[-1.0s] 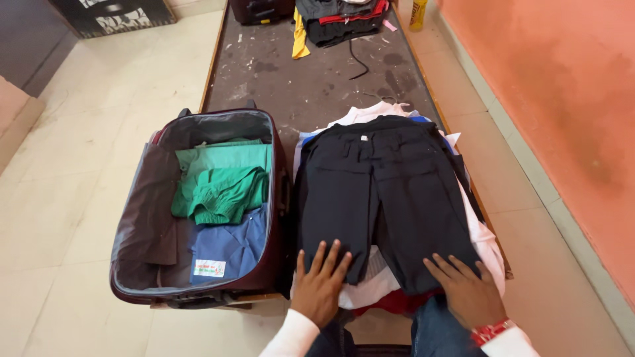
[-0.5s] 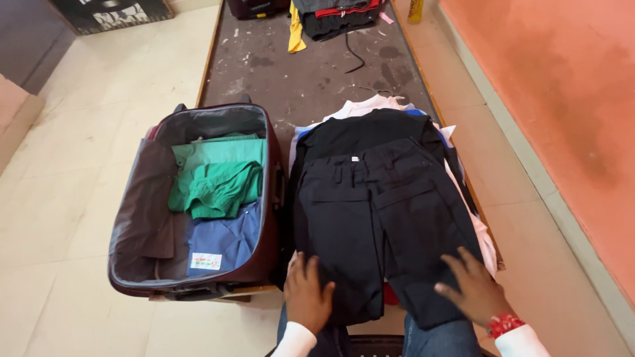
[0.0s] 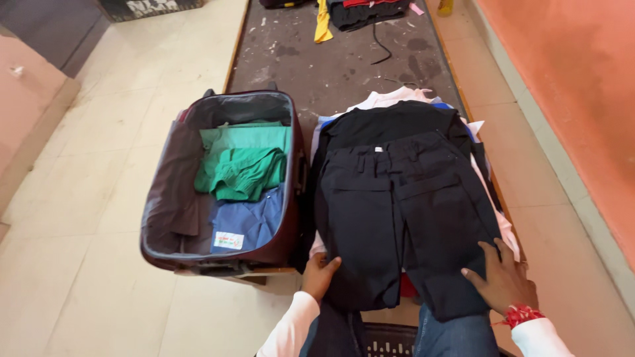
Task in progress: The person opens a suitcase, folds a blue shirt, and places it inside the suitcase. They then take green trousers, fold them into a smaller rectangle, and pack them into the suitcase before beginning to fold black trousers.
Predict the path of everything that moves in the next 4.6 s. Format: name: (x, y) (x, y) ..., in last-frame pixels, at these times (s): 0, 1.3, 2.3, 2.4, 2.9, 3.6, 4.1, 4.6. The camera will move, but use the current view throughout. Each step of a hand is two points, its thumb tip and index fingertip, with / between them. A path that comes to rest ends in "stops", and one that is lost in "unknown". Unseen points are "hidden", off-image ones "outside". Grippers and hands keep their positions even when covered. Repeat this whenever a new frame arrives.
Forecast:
left hand: (339, 260)/(331, 256) (321, 284)/(311, 274) (472, 187)/(454, 177) (470, 175)/(455, 173) (472, 175)/(470, 173) (438, 131)/(431, 129) (491, 188)/(464, 176) (463, 160)/(450, 157)
right hand: (464, 272)/(484, 243) (492, 272)/(509, 263) (474, 281)/(483, 255) (477, 275)/(492, 251) (484, 265)/(496, 245) (489, 268)/(496, 261) (486, 268)/(499, 247) (476, 277)/(486, 250)

